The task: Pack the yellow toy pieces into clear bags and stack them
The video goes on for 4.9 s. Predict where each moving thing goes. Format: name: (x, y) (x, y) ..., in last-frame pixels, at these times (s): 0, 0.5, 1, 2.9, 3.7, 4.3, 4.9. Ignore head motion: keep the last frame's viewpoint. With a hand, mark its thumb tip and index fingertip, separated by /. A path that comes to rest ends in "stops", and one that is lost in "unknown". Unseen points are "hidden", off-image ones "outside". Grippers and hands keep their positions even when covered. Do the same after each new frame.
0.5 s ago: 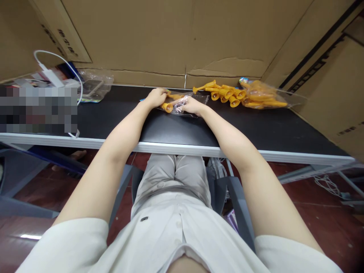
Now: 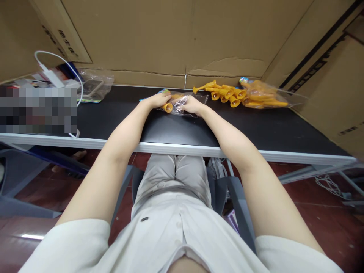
clear plastic bag with colorful header: (173, 102) (159, 98) (159, 97) (165, 99) (168, 101) stops
yellow toy horn: (205, 87) (203, 89) (205, 88) (194, 94) (187, 104) (187, 98) (185, 99)
right hand: (173, 111)/(170, 104) (202, 90)/(196, 87) (205, 86)/(204, 83) (197, 93)/(199, 83) (190, 110)/(193, 108) (191, 105)/(194, 98) (187, 104)/(190, 97)

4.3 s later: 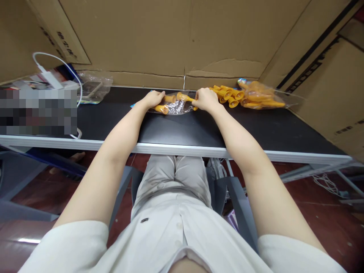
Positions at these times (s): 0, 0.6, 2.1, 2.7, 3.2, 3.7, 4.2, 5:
yellow toy horn: (186, 99) (184, 99) (179, 100) hidden hidden hidden hidden hidden
yellow toy horn: hidden hidden hidden hidden hidden hidden (230, 93) (199, 105)
left hand: (164, 92)/(164, 98) (163, 90)/(164, 95) (164, 91)/(164, 91) (168, 96)/(166, 91) (168, 97)/(166, 92) (166, 95)/(164, 91) (161, 94)/(159, 90) (166, 94)/(166, 91)
right hand: (190, 105)/(193, 99) (186, 105)/(189, 98) (187, 107)/(183, 109) unknown

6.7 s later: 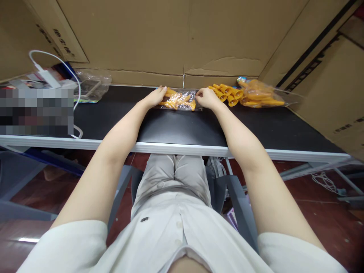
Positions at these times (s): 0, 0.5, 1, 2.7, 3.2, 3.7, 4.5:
yellow toy horn: hidden (220, 95) (219, 95) (195, 100) (193, 98) (188, 98) (183, 100)
left hand: (165, 87)/(164, 87) (166, 87)/(165, 88) (162, 89)/(163, 91) (162, 89)/(160, 90) (162, 90)/(161, 90) (167, 89)/(172, 92) unknown
right hand: (196, 101)/(192, 100) (188, 104)/(186, 101) (209, 100)/(207, 93) (202, 104)/(195, 98) (199, 99)/(196, 98) (189, 101)/(190, 100) (189, 98)/(190, 93)

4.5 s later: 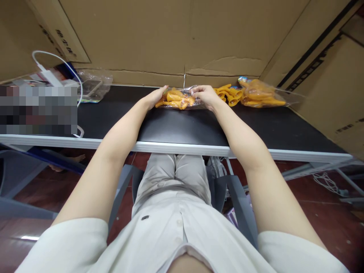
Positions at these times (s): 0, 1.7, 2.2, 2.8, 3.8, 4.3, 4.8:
clear plastic bag with colorful header: (177, 99) (173, 99) (174, 103) (175, 110) (173, 113) (175, 111) (176, 112)
right hand: (190, 98)/(191, 93) (194, 96)/(195, 95) (195, 94)/(198, 89) (193, 97)/(192, 93) (187, 99)/(186, 95) (193, 98)/(190, 93) (195, 101)/(194, 96)

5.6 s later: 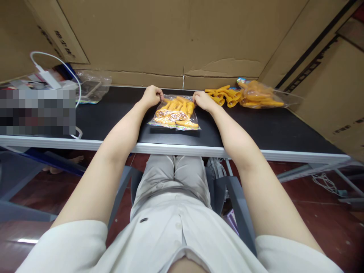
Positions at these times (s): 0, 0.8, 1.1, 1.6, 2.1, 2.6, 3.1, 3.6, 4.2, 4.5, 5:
clear plastic bag with colorful header: (176, 113) (172, 113) (175, 114) (183, 102) (253, 63) (264, 83) (266, 83) (262, 84) stops
left hand: (162, 99)/(163, 100) (164, 93)/(168, 96) (167, 90)/(172, 95) (161, 87)/(167, 88) (157, 91)/(161, 91) (158, 91)/(162, 92) (158, 92)/(163, 93) (158, 93)/(163, 93) (155, 97)/(154, 91) (134, 92)/(112, 87) (129, 100)/(113, 95)
right hand: (195, 99)/(194, 102) (184, 104)/(190, 103) (185, 102)/(184, 102) (193, 88)/(189, 87) (260, 70)/(261, 68) (267, 81)/(267, 86) (248, 74)/(242, 76) (224, 74)/(228, 67) (206, 104)/(204, 103) stops

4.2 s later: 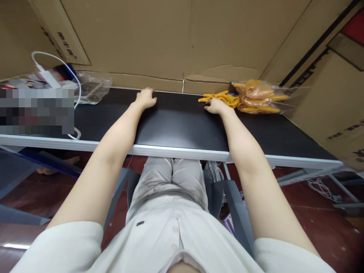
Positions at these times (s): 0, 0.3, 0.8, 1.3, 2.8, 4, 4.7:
clear plastic bag with colorful header: (93, 87) (93, 87) (98, 90) (117, 90) (158, 93) (157, 100) (162, 96)
yellow toy horn: (208, 100) (208, 100) (208, 100) (207, 101) (201, 102) (188, 105) (188, 101)
left hand: (155, 99)/(155, 93) (134, 94)/(113, 88) (129, 101)/(113, 97) (156, 106)/(144, 102) (157, 106)/(157, 105) (162, 101)/(157, 101) (180, 105)/(182, 105)
right hand: (205, 108)/(203, 107) (205, 108)/(202, 106) (205, 108)/(203, 106) (205, 108)/(202, 106) (204, 106)/(206, 103) (188, 109)/(192, 106) (186, 105)/(186, 100)

